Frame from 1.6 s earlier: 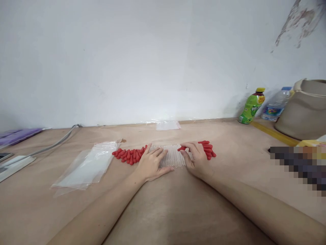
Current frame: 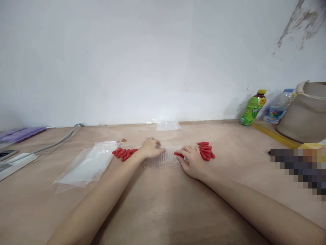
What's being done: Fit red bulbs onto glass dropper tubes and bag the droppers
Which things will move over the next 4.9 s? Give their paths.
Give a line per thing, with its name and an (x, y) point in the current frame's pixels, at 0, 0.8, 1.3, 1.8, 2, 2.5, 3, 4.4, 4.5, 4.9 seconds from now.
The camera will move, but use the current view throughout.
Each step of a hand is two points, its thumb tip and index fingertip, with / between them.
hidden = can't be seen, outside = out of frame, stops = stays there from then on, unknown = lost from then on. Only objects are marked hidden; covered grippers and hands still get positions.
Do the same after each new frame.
red rubber bulb: (179, 154) (178, 155) (181, 154) (177, 170) (177, 170) (177, 174) (177, 175) (182, 148) (189, 135) (191, 138)
clear glass dropper tube: hidden (160, 153) (162, 157) (166, 167) (168, 168) (169, 173) (169, 173) (170, 158) (180, 151) (193, 151)
left hand: (166, 150)/(160, 146) (166, 141)/(160, 146) (160, 163)/(162, 158) (164, 171)/(167, 169) (165, 172)/(169, 170) (167, 176)/(172, 173) (167, 177)/(172, 173) (165, 171)/(167, 159) (164, 170)/(164, 156) (166, 169)/(161, 151)
right hand: (179, 156)/(176, 155) (177, 157)/(175, 155) (179, 156)/(176, 153) (177, 170)/(171, 167) (177, 171)/(171, 169) (178, 173)/(172, 172) (176, 176)/(171, 173) (180, 149)/(179, 142) (188, 137)/(188, 128) (190, 142)/(189, 142)

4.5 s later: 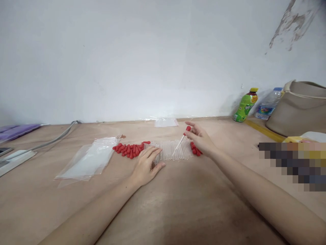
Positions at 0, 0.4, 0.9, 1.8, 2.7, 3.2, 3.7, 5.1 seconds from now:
red rubber bulb: (187, 130) (188, 134) (188, 139) stops
clear glass dropper tube: (178, 146) (190, 146) (190, 150) (190, 150) hidden hidden hidden hidden
red rubber bulb: hidden hidden hidden (202, 135) (178, 158) (178, 160) stops
left hand: (164, 163)/(163, 150) (165, 162)/(160, 146) (163, 154)/(159, 143) (164, 146)/(157, 148) (156, 159)/(162, 155) (157, 162)/(166, 158) (158, 164)/(169, 159) (161, 165)/(165, 161)
right hand: (186, 132)/(185, 124) (188, 137)/(186, 137) (200, 143)/(203, 143) (206, 137)/(208, 138) (178, 159)/(175, 158) (177, 161)/(172, 159) (177, 162)/(173, 163) (177, 163)/(173, 158)

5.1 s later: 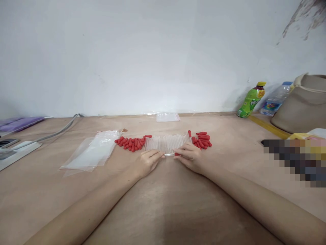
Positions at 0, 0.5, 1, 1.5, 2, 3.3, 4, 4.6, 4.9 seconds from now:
red rubber bulb: (177, 154) (179, 155) (179, 155) (178, 158) (192, 127) (185, 135) stops
clear glass dropper tube: (169, 154) (168, 155) (169, 155) (168, 158) (178, 139) (187, 146) hidden hidden hidden
red rubber bulb: hidden hidden hidden hidden (199, 130) (202, 133) (179, 148) (178, 153) (178, 153)
clear glass dropper tube: hidden hidden hidden hidden hidden hidden (169, 146) (169, 154) (169, 153)
left hand: (161, 158)/(165, 155) (158, 156)/(164, 154) (163, 158)/(165, 155) (164, 160)/(167, 157) (164, 156)/(162, 141) (172, 141)/(165, 143) (164, 147)/(164, 148) (161, 155)/(167, 152) (160, 155)/(167, 151)
right hand: (177, 157)/(173, 152) (177, 156)/(175, 157) (177, 156)/(175, 156) (176, 160)/(174, 159) (189, 128)/(188, 126) (206, 138)/(209, 139) (181, 150)/(176, 146) (176, 156)/(171, 152) (178, 154)/(172, 153)

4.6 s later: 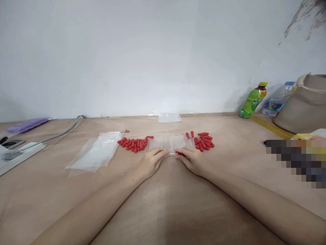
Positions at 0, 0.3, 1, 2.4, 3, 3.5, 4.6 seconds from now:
red rubber bulb: (180, 153) (180, 154) (180, 158) (191, 137) (190, 134) stops
clear glass dropper tube: (172, 154) (172, 154) (172, 158) (175, 146) (191, 144) (191, 145) hidden
red rubber bulb: hidden hidden hidden hidden hidden (204, 134) (181, 149)
left hand: (163, 156)/(170, 152) (162, 155)/(169, 152) (164, 159)/(171, 156) (168, 156)/(168, 144) (166, 154)/(167, 146) (170, 144)/(167, 141) (161, 152)/(163, 150)
right hand: (178, 157)/(174, 153) (180, 155)/(175, 153) (179, 161)/(176, 159) (186, 138)/(186, 132) (189, 130)/(190, 126) (204, 133)/(205, 133) (181, 151)/(177, 147)

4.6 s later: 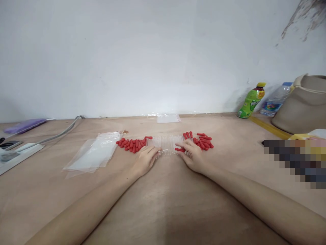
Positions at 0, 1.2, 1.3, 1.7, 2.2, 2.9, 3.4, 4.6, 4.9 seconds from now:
red rubber bulb: (179, 150) (177, 158) (177, 158) (178, 155) (180, 156) (180, 149) (192, 131) (190, 132) (190, 132)
clear glass dropper tube: (164, 151) (170, 158) (170, 158) (169, 155) (170, 156) (170, 153) (192, 143) hidden hidden
red rubber bulb: hidden hidden hidden hidden hidden hidden hidden (190, 128) (182, 149)
left hand: (159, 152)/(162, 150) (163, 159)/(170, 156) (164, 159)/(170, 156) (162, 157)/(168, 153) (163, 158)/(168, 155) (166, 157)/(169, 152) (165, 156)/(167, 152) (171, 138)/(167, 141) (169, 150)/(170, 150)
right hand: (179, 152)/(175, 148) (178, 159)/(173, 158) (178, 159)/(173, 158) (176, 158)/(173, 156) (179, 158)/(175, 157) (177, 153)/(175, 149) (187, 127)/(191, 129) (190, 128)/(191, 129) (182, 151)/(178, 148)

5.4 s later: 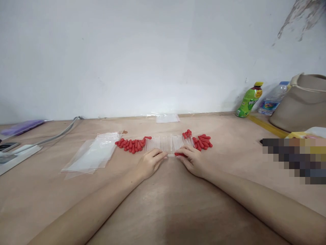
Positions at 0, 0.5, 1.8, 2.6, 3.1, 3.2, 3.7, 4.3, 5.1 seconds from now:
red rubber bulb: (179, 154) (179, 157) (179, 156) (177, 158) (184, 143) (191, 130) (191, 129) (193, 132) (193, 132)
clear glass dropper tube: (171, 155) (171, 156) (170, 157) (169, 158) (172, 149) (177, 140) (187, 140) stops
left hand: (164, 158)/(169, 154) (165, 159)/(170, 155) (165, 160)/(168, 155) (166, 161)/(169, 158) (168, 162)/(169, 148) (167, 160)/(166, 143) (165, 159)/(168, 148) (168, 147)/(166, 145) (172, 140)/(166, 141)
right hand: (180, 156)/(175, 154) (179, 157)/(175, 158) (179, 158)/(175, 157) (175, 160)/(173, 160) (181, 145)/(182, 140) (189, 131)/(189, 126) (187, 130)/(186, 129) (203, 134)/(206, 136) (203, 134)/(205, 134)

